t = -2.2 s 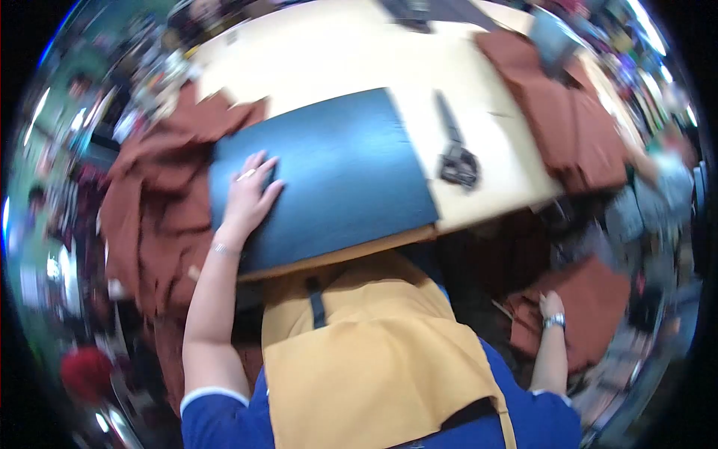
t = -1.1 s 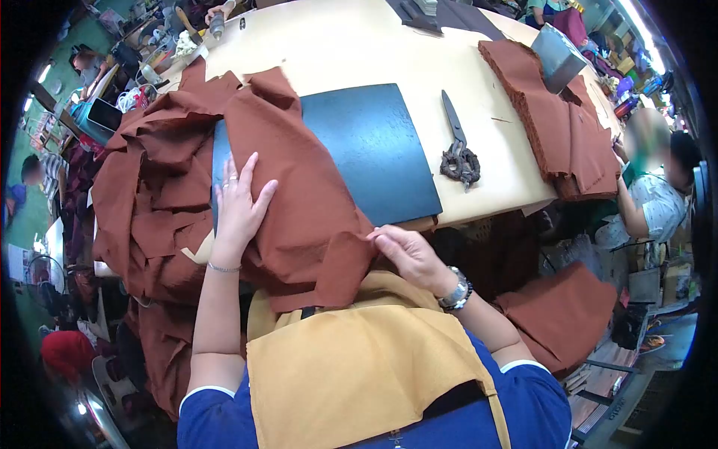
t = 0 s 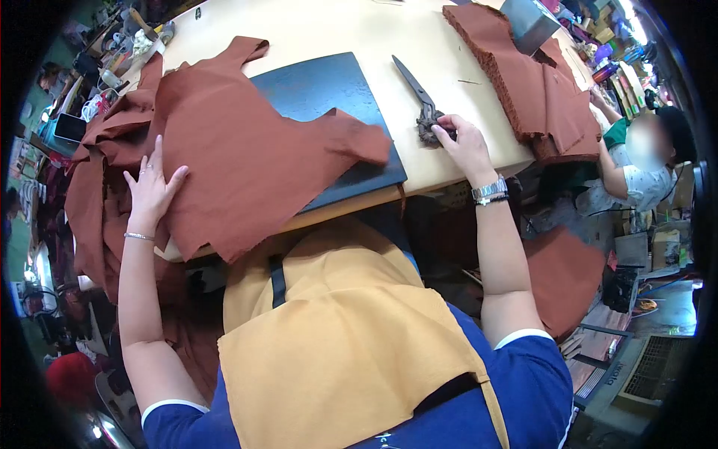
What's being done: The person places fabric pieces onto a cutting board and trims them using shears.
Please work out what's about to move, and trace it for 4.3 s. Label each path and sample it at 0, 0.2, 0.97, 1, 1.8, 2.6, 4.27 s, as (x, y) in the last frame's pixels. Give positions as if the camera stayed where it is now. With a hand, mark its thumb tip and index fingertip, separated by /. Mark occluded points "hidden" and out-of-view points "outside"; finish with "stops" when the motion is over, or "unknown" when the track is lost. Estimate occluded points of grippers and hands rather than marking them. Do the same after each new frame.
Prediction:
rust-brown bag-shaped fabric piece: (241, 157) (254, 159) (238, 119) (237, 120) hidden hidden hidden
large shears with cloth-wrapped handles: (426, 107) (427, 108) (388, 211) (383, 215) (362, 196) (364, 196) (364, 189)
left hand: (189, 170)/(162, 135) (232, 190)/(222, 134) (306, 125)/(299, 84) (306, 127)/(300, 87) unknown
right hand: (438, 129)/(442, 122) (432, 131)/(443, 124) (429, 223)/(409, 245) (427, 225)/(406, 248) (397, 217)/(381, 236) (395, 216)/(380, 235) (388, 204)/(378, 221)

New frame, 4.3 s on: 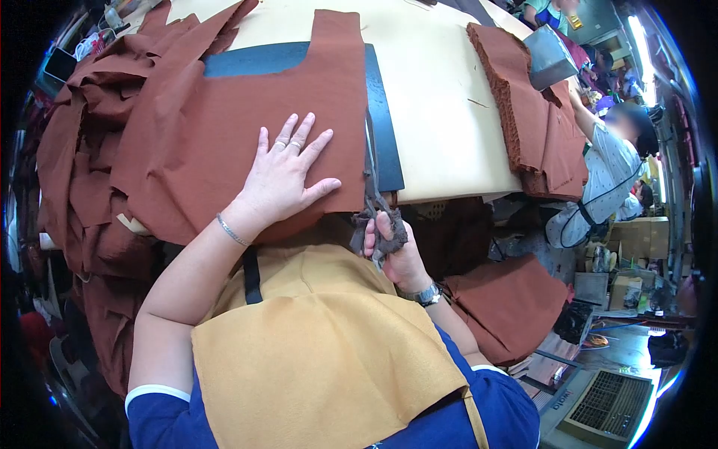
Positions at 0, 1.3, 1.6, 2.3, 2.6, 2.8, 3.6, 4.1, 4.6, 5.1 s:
rust-brown bag-shaped fabric piece: hidden (253, 156) (256, 159) (260, 151) (291, 143) (255, 141) (228, 172) (221, 201) (220, 206) (219, 211)
large shears with cloth-wrapped handles: (372, 196) (379, 197) (382, 190) (405, 186) (439, 184) (449, 189) (392, 202) (379, 191) stops
right hand: (385, 213)/(370, 227) (389, 212)/(374, 223) (396, 205)/(375, 219) (422, 204)/(394, 215) (449, 208)/(417, 210) (466, 215)/(435, 219) (421, 224)/(386, 241) (401, 214)/(372, 229) (386, 218)/(371, 231) (386, 212)/(371, 226)

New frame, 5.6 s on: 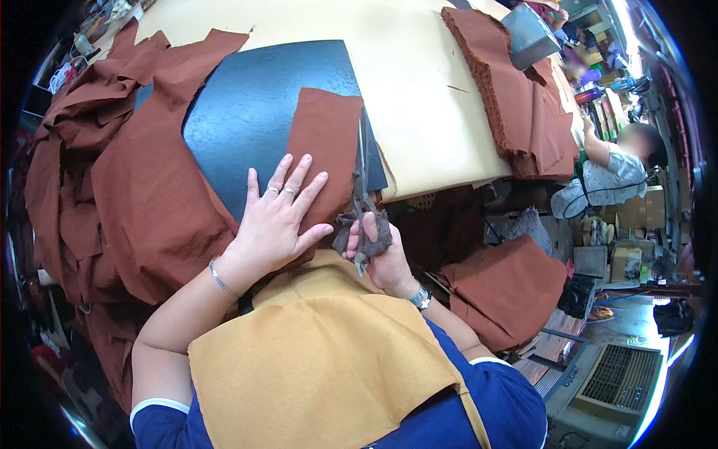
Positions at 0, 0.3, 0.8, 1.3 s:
rust-brown bag-shaped fabric piece: (202, 233) (204, 229) (209, 222) (218, 184)
large shears with cloth-wrapped handles: (361, 193) (365, 190) (374, 179) (398, 189)
right hand: (370, 214)/(356, 228) (374, 210)/(360, 222) (379, 197)/(368, 212) (411, 207)/(388, 221)

